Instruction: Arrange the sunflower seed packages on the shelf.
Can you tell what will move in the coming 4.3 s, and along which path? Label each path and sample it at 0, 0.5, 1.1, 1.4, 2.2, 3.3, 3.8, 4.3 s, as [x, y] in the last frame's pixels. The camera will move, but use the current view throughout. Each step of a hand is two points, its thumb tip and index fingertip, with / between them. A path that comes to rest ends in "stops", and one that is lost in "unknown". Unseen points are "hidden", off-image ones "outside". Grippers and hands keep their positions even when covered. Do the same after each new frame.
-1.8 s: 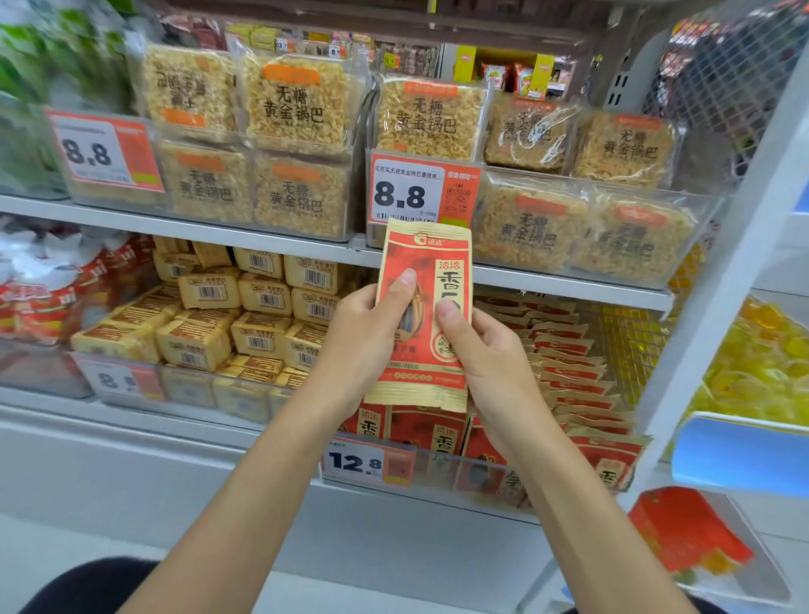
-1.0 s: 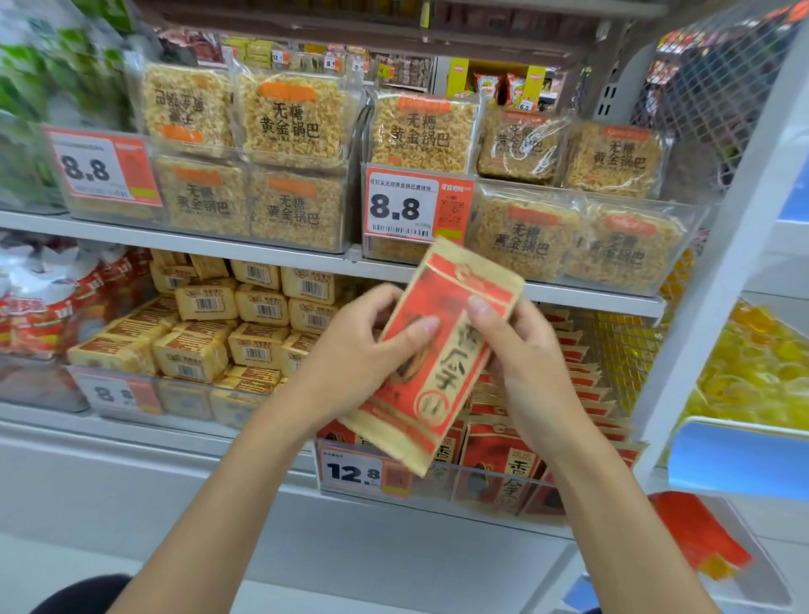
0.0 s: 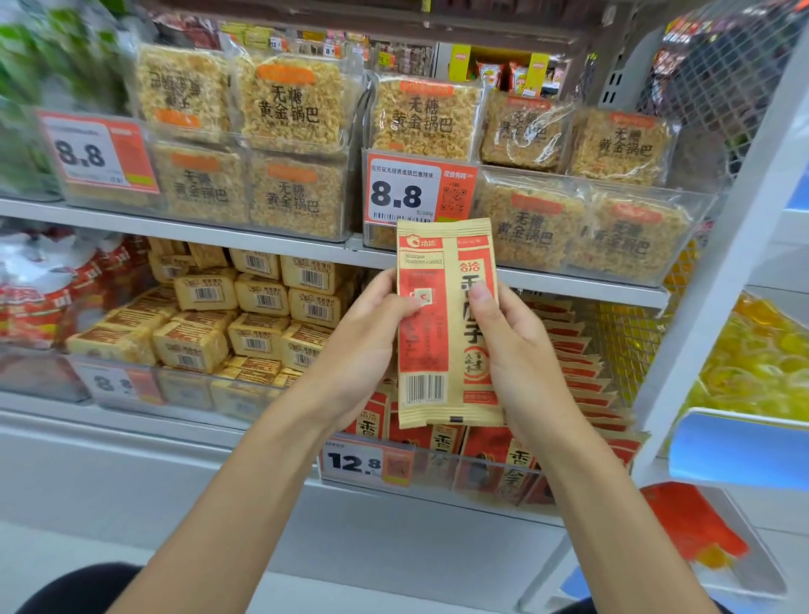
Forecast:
red and tan sunflower seed packet: [447, 323] [441, 313] [447, 279] [457, 290] [496, 268] [437, 359] [437, 359] hidden
left hand: [417, 295]/[440, 272] [389, 275]/[442, 268] [455, 261]/[424, 197] [430, 278]/[443, 252] [392, 314]/[414, 312] [419, 362]/[421, 371] [412, 346]/[416, 354] [401, 324]/[404, 316]
right hand: [469, 284]/[448, 266] [472, 289]/[451, 275] [481, 244]/[473, 218] [482, 278]/[476, 245] [519, 270]/[523, 243] [453, 346]/[441, 339] [456, 325]/[444, 315] [456, 298]/[446, 296]

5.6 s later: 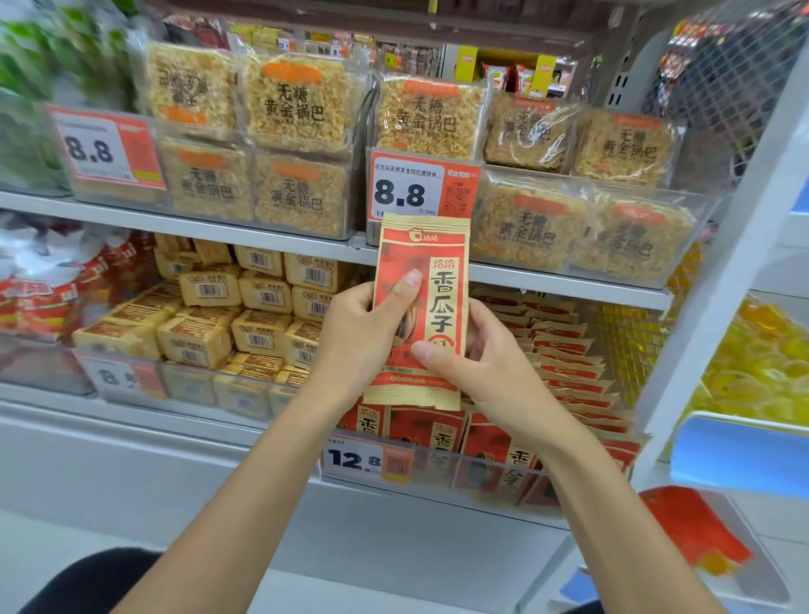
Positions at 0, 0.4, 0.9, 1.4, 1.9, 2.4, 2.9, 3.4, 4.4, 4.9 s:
red and tan sunflower seed packet: [420, 311] [419, 303] [414, 312] [438, 349] [457, 310] [466, 311] [487, 266] [448, 323] [438, 341] hidden
left hand: [416, 272]/[419, 306] [411, 275]/[383, 250] [394, 284]/[405, 261] [430, 314]/[448, 283] [427, 268]/[464, 260] [463, 324]/[465, 302] [423, 268]/[434, 245] [429, 310]/[428, 323] [418, 338]/[430, 347] [417, 339]/[428, 345]
right hand: [415, 353]/[424, 305] [413, 381]/[424, 304] [413, 340]/[433, 302] [467, 310]/[464, 312] [487, 284]/[484, 274] [484, 291]/[469, 274] [512, 277]/[521, 256] [466, 325]/[462, 305] [451, 327]/[443, 305] [442, 307]/[435, 304]

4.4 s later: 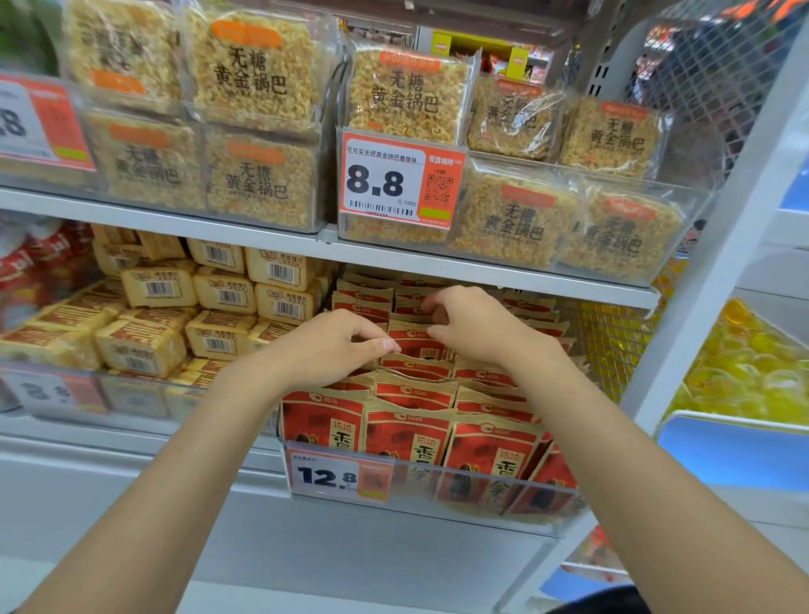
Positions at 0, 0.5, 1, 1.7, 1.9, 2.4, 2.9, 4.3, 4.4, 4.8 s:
red and tan sunflower seed packet: hidden [406, 325] [422, 295] [389, 323] [420, 302] [397, 273] [388, 251] [462, 320] [450, 323] [519, 261]
left hand: [396, 342]/[408, 351] [395, 342]/[407, 348] [408, 259]/[423, 296] [367, 256]/[396, 283] [413, 292]/[422, 319] [392, 279]/[401, 299] [381, 237]/[413, 224] [433, 304]/[430, 260] [433, 318]/[442, 289] [355, 270]/[372, 255]
right hand: [431, 327]/[421, 304] [422, 308]/[414, 304] [474, 221]/[510, 196] [408, 334]/[403, 332] [438, 315]/[427, 311] [398, 373]/[407, 322] [380, 365]/[399, 266] [508, 279]/[455, 271] [489, 287]/[462, 276] [543, 273]/[576, 248]

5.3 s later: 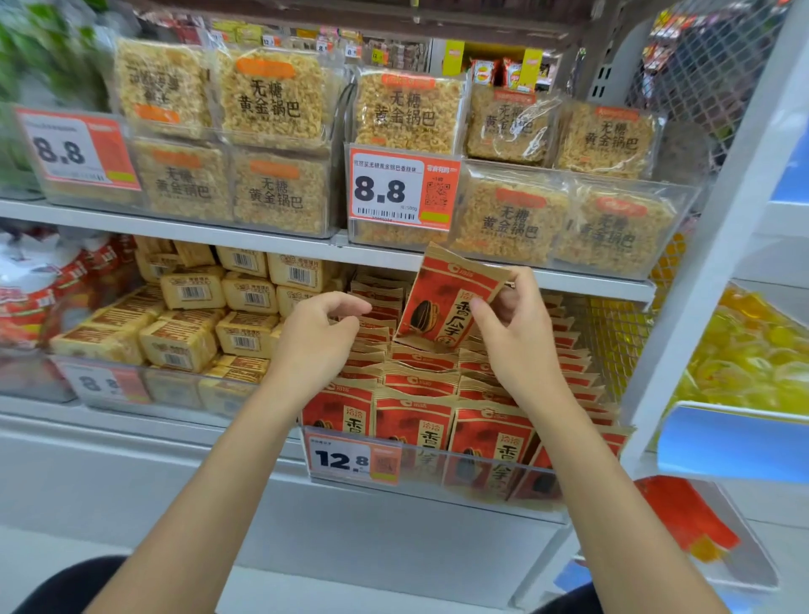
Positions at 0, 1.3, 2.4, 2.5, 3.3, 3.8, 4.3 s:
red and tan sunflower seed packet: [449, 301] [423, 344] hidden hidden hidden hidden hidden
red and tan sunflower seed packet: hidden hidden [433, 268] [404, 298] [428, 308] [409, 278] [367, 279]
left hand: [349, 313]/[373, 304] [394, 322]/[414, 335] [366, 222]/[396, 238] [394, 237]/[415, 266] [410, 265]/[390, 332] [381, 254]/[350, 330] [364, 244]/[350, 232]
right hand: [473, 299]/[479, 283] [430, 313]/[420, 301] [470, 201]/[462, 179] [444, 232]/[444, 206] [440, 299]/[427, 292] [392, 348]/[397, 292] [404, 318]/[409, 275]

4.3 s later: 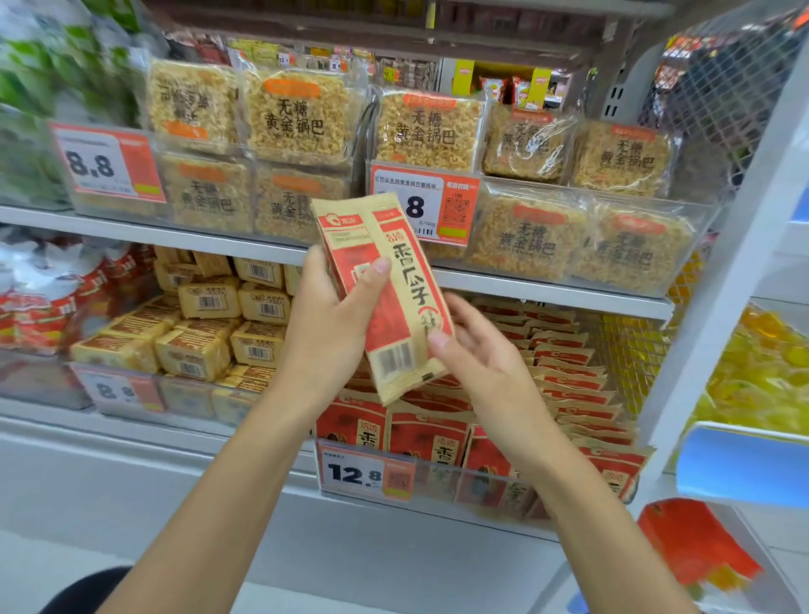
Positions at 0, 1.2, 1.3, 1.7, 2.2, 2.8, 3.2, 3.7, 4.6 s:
red and tan sunflower seed packet: [387, 294] [444, 338] [448, 345] [523, 286] [458, 307] [438, 337] [432, 355] [437, 361] [437, 361]
left hand: [385, 259]/[371, 247] [449, 324]/[420, 257] [453, 346]/[431, 264] [382, 280]/[400, 263] [425, 347]/[426, 346] [398, 340]/[398, 320] [400, 334]/[407, 315] [388, 331]/[412, 329] [384, 325]/[404, 328]
right hand: [424, 333]/[427, 290] [485, 299]/[430, 309] [489, 299]/[464, 289] [548, 276]/[547, 260] [479, 300]/[470, 289] [452, 333]/[433, 329] [439, 346]/[452, 375] [443, 341]/[437, 351] [449, 329]/[431, 325]

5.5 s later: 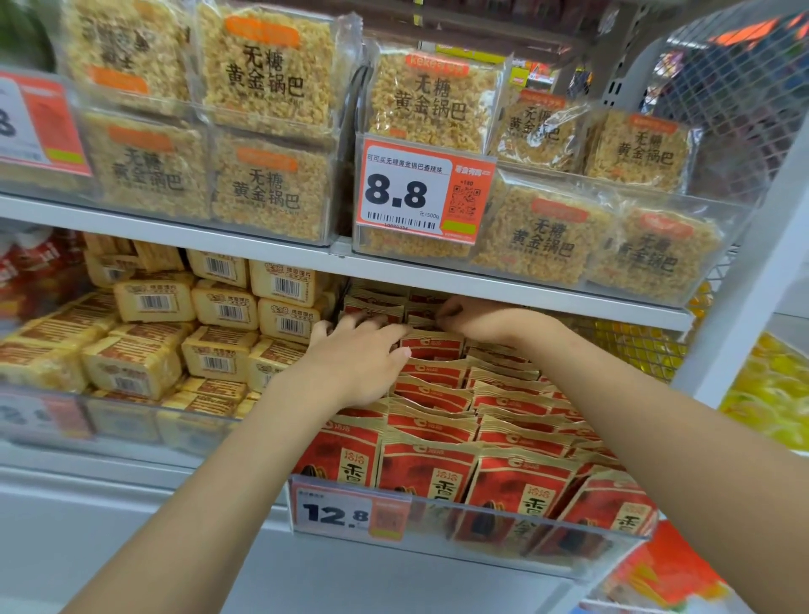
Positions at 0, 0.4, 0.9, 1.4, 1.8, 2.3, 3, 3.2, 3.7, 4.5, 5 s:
red and tan sunflower seed packet: hidden [429, 328] [445, 306] [405, 388] [422, 359] [435, 321] [408, 284] [401, 303] [447, 368] [493, 334] [535, 308]
left hand: [408, 339]/[410, 318] [401, 342]/[414, 327] [420, 316]/[423, 295] [411, 300]/[423, 331] [412, 282]/[427, 328] [414, 276]/[389, 349] [427, 249]/[424, 253] [372, 270]/[383, 253] [431, 329]/[455, 297] [465, 369]/[471, 326] [382, 334]/[399, 321]
right hand: [438, 320]/[432, 321] [441, 322]/[431, 318] [469, 263]/[449, 246] [461, 279]/[472, 271] [465, 303]/[458, 376] [441, 349]/[430, 322] [427, 379]/[438, 286] [426, 358]/[443, 293] [482, 321]/[464, 319] [529, 298]/[507, 279] [553, 304]/[554, 284]

